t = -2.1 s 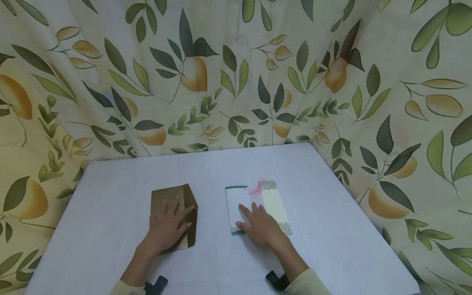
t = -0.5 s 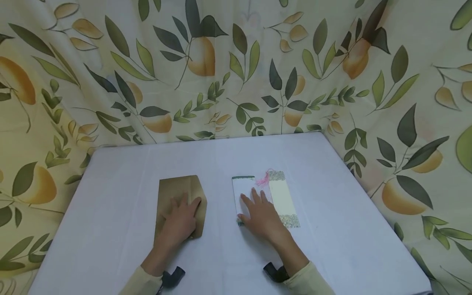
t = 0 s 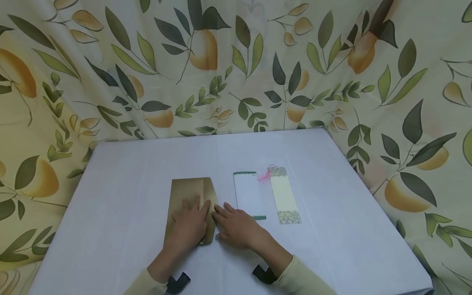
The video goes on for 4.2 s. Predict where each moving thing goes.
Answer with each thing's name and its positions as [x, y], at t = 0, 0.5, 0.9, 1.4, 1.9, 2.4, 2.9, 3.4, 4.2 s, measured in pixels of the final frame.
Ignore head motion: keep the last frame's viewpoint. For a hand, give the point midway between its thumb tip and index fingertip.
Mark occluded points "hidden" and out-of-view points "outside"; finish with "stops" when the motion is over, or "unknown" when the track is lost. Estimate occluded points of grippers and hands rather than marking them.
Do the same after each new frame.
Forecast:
folded white paper with green borders: [249, 195] [249, 195] [249, 195] [249, 195] [249, 195] [249, 195] [248, 195] [245, 201] [236, 192]
left hand: [216, 211] [212, 208] [212, 210] [211, 218] stops

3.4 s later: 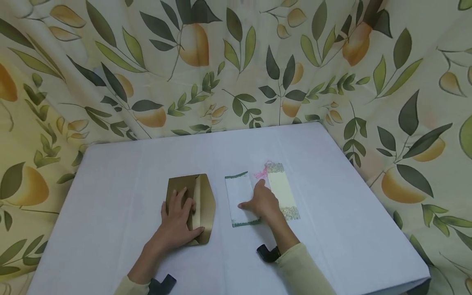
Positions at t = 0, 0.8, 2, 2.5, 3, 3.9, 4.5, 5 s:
folded white paper with green borders: [242, 199] [233, 191] [212, 204] [208, 203] [202, 204] [196, 206] [194, 201] [194, 198]
right hand: [257, 198] [243, 189] [225, 203] [222, 205] [216, 211] [207, 204] [204, 204] [203, 203]

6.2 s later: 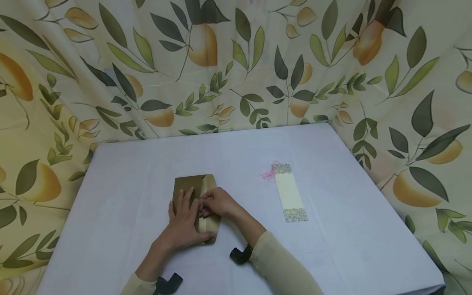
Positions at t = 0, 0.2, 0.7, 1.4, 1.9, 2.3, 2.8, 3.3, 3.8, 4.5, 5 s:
cream bookmark with pink tassel: [289, 192] [289, 192] [289, 192] [289, 192] [289, 192] [289, 192] [289, 192] [288, 192] [287, 192] [265, 192] [241, 200]
right hand: [209, 203] [213, 203] [228, 205] [248, 197] [277, 190] [290, 188] [302, 189] [299, 195] [295, 185] [277, 185] [250, 195]

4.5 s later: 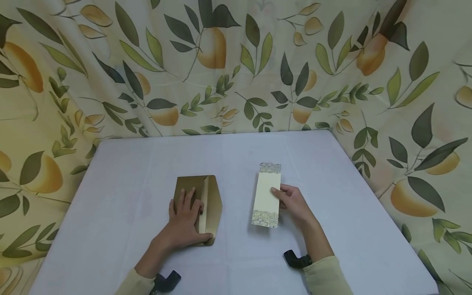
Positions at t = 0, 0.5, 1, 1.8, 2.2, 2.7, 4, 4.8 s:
gold envelope: [195, 211] [196, 210] [197, 208] [202, 204] [202, 203] [202, 203] [209, 202] [209, 204]
cream bookmark with pink tassel: [267, 194] [243, 201] [226, 203] [225, 198] [225, 198] [221, 199] [214, 197] [214, 187]
left hand: [216, 224] [216, 223] [218, 217] [222, 216] [220, 212] [221, 211] [226, 210] [226, 214]
right hand: [279, 188] [252, 197] [236, 199] [237, 196] [239, 196] [234, 200] [221, 201] [220, 204]

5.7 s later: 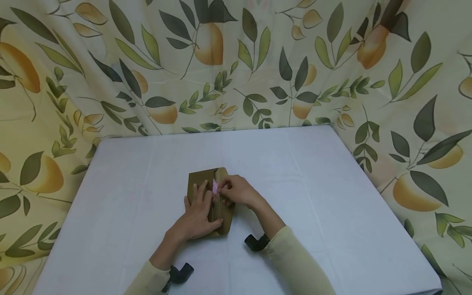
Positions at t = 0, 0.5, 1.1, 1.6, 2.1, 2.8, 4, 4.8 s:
gold envelope: [209, 202] [210, 204] [219, 208] [220, 209] [221, 211] [223, 211] [221, 182] [222, 181]
left hand: [227, 212] [229, 213] [234, 212] [228, 211] [231, 217] [224, 197] [218, 170] [222, 175]
right hand: [229, 190] [238, 194] [232, 182] [233, 193] [237, 204] [238, 205] [240, 176] [242, 171]

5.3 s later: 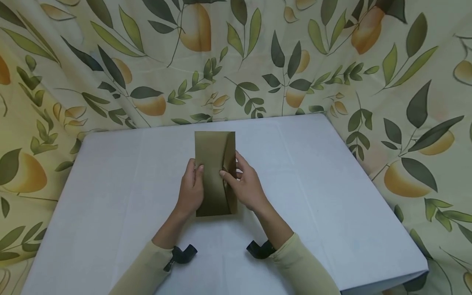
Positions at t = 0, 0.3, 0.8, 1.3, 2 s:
gold envelope: [215, 175] [217, 175] [215, 178] [212, 181] [213, 194]
left hand: [213, 166] [215, 168] [222, 171] [227, 176] [221, 172]
right hand: [234, 159] [235, 160] [238, 161] [233, 165] [224, 184]

